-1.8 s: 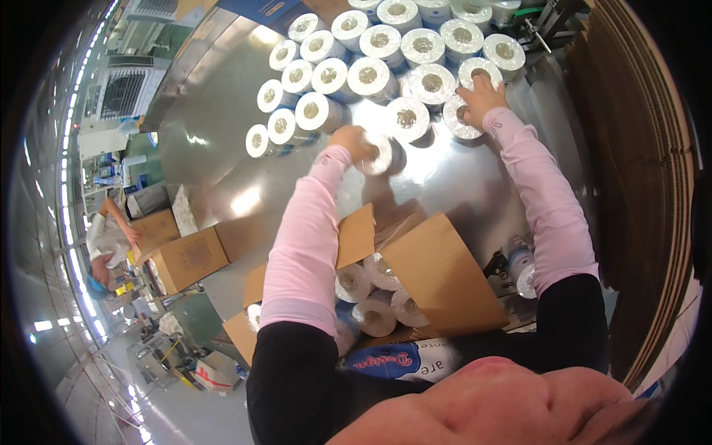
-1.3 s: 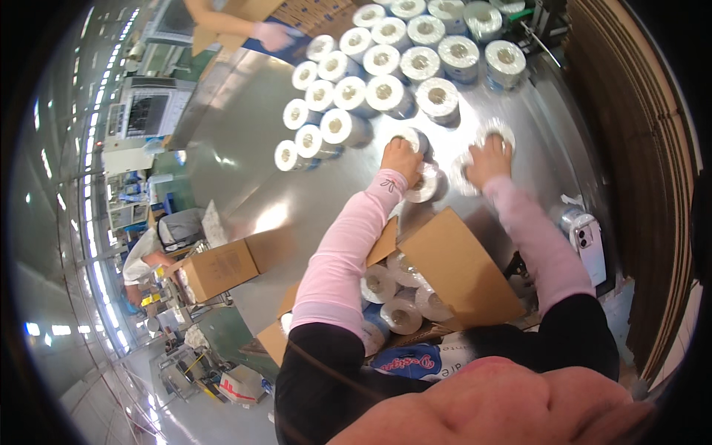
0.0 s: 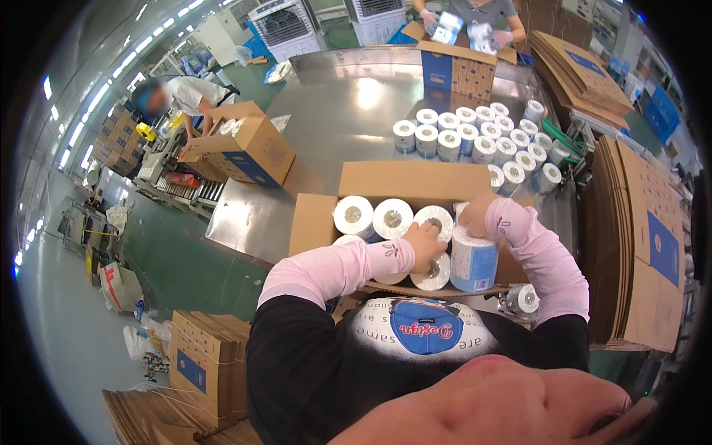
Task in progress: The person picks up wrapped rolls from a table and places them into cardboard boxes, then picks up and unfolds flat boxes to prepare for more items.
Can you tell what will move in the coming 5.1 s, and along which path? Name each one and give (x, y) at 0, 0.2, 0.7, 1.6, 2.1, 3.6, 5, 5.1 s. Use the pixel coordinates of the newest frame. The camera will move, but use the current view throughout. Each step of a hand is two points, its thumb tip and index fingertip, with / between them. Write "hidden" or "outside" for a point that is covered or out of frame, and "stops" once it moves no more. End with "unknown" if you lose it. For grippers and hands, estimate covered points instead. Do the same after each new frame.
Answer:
brown and blue cardboard box: (406, 234) (406, 234) (406, 234) (418, 224) (423, 217) (253, 162) (239, 129) (239, 129)
brown and blue cardboard box: (654, 245) (654, 245) (654, 245) (654, 245) (654, 245) (654, 245) (644, 238) (644, 231)
pair of wrapped paper rolls: (431, 247) (428, 250) (432, 236) (434, 215) (434, 215) hidden hidden hidden
pair of wrapped paper rolls: (475, 247) (470, 256) (470, 226) (476, 239) hidden hidden hidden hidden
left hand: (427, 268)/(438, 249) (426, 269)/(439, 251) (424, 251)/(443, 237) (315, 231)/(302, 221) (386, 235)/(383, 202) (310, 156)/(302, 135) (344, 281)/(342, 279) (344, 281)/(342, 279)
right hand: (472, 232)/(470, 227) (469, 240)/(469, 234) (471, 238)/(464, 227) (536, 222)/(538, 217) (459, 175)/(463, 173) (392, 256)/(391, 254) (628, 287)/(632, 277) (628, 285)/(632, 275)

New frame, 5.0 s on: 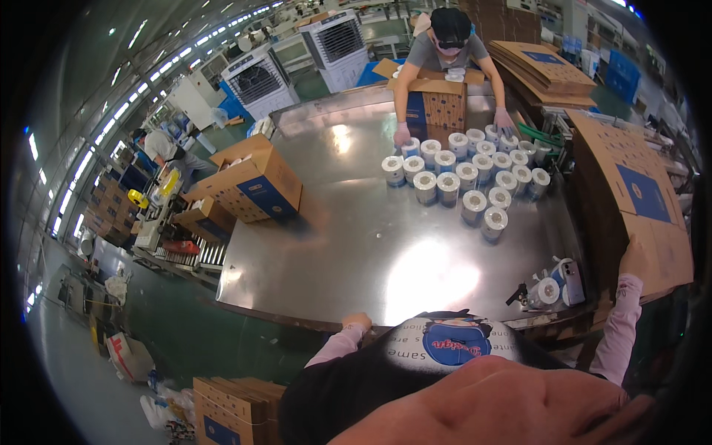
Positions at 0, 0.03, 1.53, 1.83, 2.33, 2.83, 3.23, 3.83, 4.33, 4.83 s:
brown and blue cardboard box: (636, 198) (634, 192) (412, 234) (414, 232) (419, 236) (470, 241) (415, 243) (396, 247) (413, 246) (430, 263)
left hand: (369, 320)/(365, 319) (369, 320)/(365, 319) (311, 248)/(327, 205) (375, 250)/(368, 234) (357, 195)/(350, 184) (387, 245)/(383, 238) (308, 251)/(324, 231) (488, 247)/(479, 245) (404, 207)/(392, 189) (355, 265)/(359, 264)
right hand: (634, 246)/(636, 236) (634, 245)/(635, 234) (520, 189)/(509, 193) (457, 218)/(458, 220) (450, 189)/(455, 164) (547, 211)/(548, 199) (519, 244)/(502, 245) (477, 215)/(467, 209) (486, 222)/(489, 192) (493, 256)/(495, 243)

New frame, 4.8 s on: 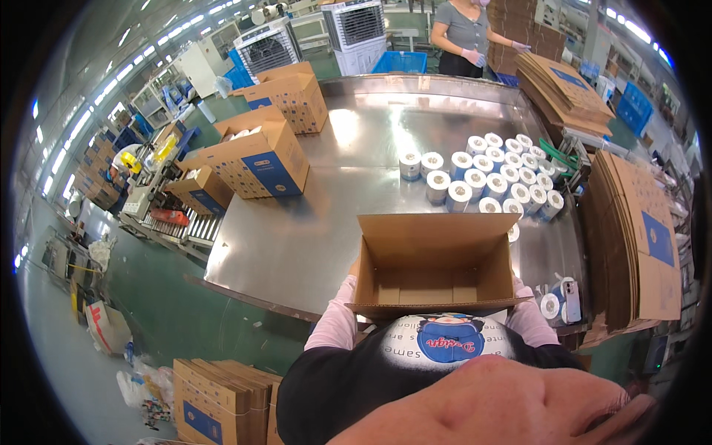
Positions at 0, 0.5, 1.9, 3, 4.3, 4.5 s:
pair of wrapped paper rolls: hidden hidden (484, 208) (451, 278) (436, 286) (436, 286)
pair of wrapped paper rolls: hidden hidden (501, 231) (481, 279) (467, 278) (467, 278)
pair of wrapped paper rolls: hidden hidden (432, 194) (432, 194) (432, 206) (449, 190)
left hand: (357, 259)/(360, 257) (393, 214)/(384, 213) (484, 217)/(490, 211) (451, 290)/(455, 280) (435, 210)/(430, 205) (435, 193)/(431, 189)
right hand: (499, 265)/(501, 253) (511, 217)/(515, 216) (501, 237)/(497, 218) (487, 284)/(483, 279) (508, 265)/(510, 255) (516, 262)/(517, 258)

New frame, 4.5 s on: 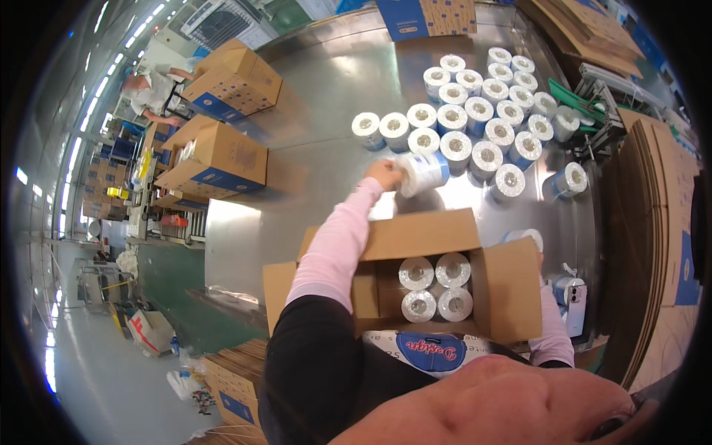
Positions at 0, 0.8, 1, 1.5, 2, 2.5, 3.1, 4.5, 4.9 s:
pair of wrapped paper rolls: (421, 172) (338, 297) (332, 306) (332, 306) (332, 306) (332, 306) hidden hidden hidden
pair of wrapped paper rolls: (523, 243) (369, 297) (367, 301) (367, 301) (367, 301) (367, 301) hidden hidden hidden
pair of wrapped paper rolls: hidden hidden hidden (475, 156) (462, 166) (341, 205) (317, 310) hidden (345, 310)
pair of wrapped paper rolls: hidden hidden hidden (514, 183) (496, 206) (536, 180) (369, 292) (401, 294) (401, 294)
pair of wrapped paper rolls: hidden hidden hidden hidden hidden hidden hidden (407, 155) (416, 166)
pair of wrapped paper rolls: hidden hidden hidden hidden hidden hidden hidden (529, 191) (517, 210)
left hand: (403, 177)/(400, 168) (342, 307)/(352, 292) (358, 289)/(374, 269) (496, 181)/(486, 158) (470, 177)/(462, 165) (358, 194)/(370, 161) (329, 311)/(338, 295) (425, 157)/(409, 146) (400, 165)/(388, 156)
right hand: (519, 251)/(522, 243) (373, 312)/(367, 299) (429, 253)/(427, 229) (504, 214)/(510, 197) (487, 212)/(493, 199) (547, 197)/(540, 185) (371, 313)/(361, 301) (528, 196)/(523, 184) (491, 260)/(497, 248)

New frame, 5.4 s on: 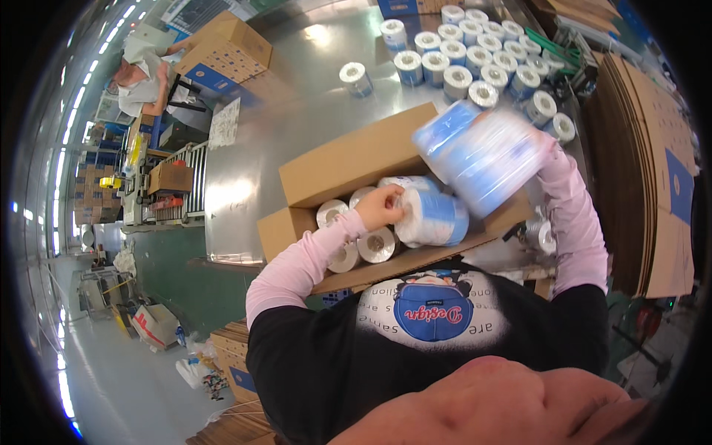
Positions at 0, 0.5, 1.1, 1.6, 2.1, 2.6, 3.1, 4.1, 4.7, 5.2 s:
pair of wrapped paper rolls: (423, 209) (403, 215) hidden hidden (408, 214) (408, 214) (408, 214) hidden hidden hidden
pair of wrapped paper rolls: (481, 154) (442, 203) stops
pair of wrapped paper rolls: hidden hidden (455, 95) (451, 114) (424, 61) (306, 240) (314, 234) stops
pair of wrapped paper rolls: hidden hidden (519, 110) (502, 129) (524, 158) (346, 224) (354, 228) stops
pair of wrapped paper rolls: hidden hidden hidden hidden hidden hidden hidden (469, 109) (453, 108) (457, 81)
pair of wrapped paper rolls: hidden hidden hidden hidden hidden hidden hidden (496, 97) (507, 200) (497, 194)
left hand: (405, 215)/(405, 203) (405, 219)/(415, 206) (468, 102)/(461, 85) (461, 115)/(446, 110) (415, 65)/(418, 54) (313, 252)/(317, 235) (386, 131)/(384, 132) (479, 125)/(479, 104) (460, 119)/(457, 109) (438, 82)/(434, 77)
right hand: (491, 162)/(474, 134) (437, 214)/(427, 207) (526, 117)/(527, 108) (487, 133)/(498, 125) (534, 161)/(534, 161) (354, 238)/(340, 225) (456, 174)/(455, 149) (485, 96)/(493, 93) (498, 204)/(502, 195) (485, 201)/(489, 191)

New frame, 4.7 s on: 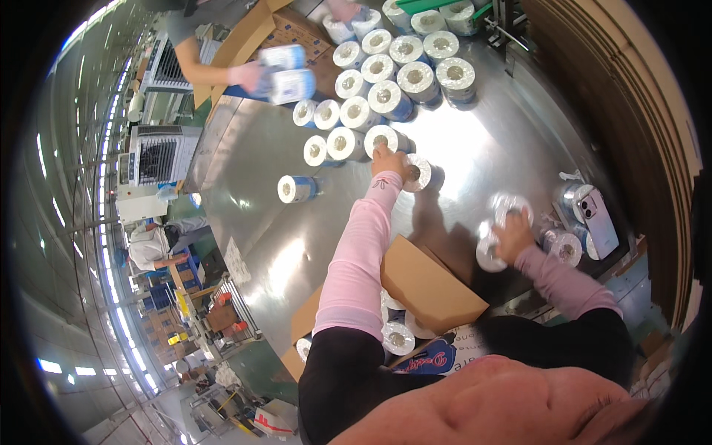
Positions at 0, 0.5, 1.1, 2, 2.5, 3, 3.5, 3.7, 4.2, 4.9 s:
brown and blue cardboard box: (387, 311) (387, 311) (387, 311) (369, 321) (376, 340) (340, 326) (239, 325) (221, 318) stops
pair of wrapped paper rolls: (398, 157) (371, 148) (376, 332) (393, 325) hidden hidden hidden hidden hidden hidden
pair of wrapped paper rolls: (503, 231) (491, 229) (388, 319) hidden hidden hidden hidden hidden hidden hidden
left hand: (411, 169)/(402, 157) (350, 174)/(345, 164) (380, 350)/(377, 333) (368, 388)/(347, 367) (348, 346)/(317, 337) (395, 357)/(376, 332) (247, 314)/(230, 316) (238, 371)/(233, 368) outside outside
right hand: (495, 243)/(496, 228) (480, 244)/(481, 229) (400, 327)/(381, 323) (367, 299)/(377, 289) (413, 329)/(401, 325) (415, 312)/(412, 286) (372, 345)/(371, 340) (383, 342)/(382, 333) (393, 355)/(390, 345) unknown

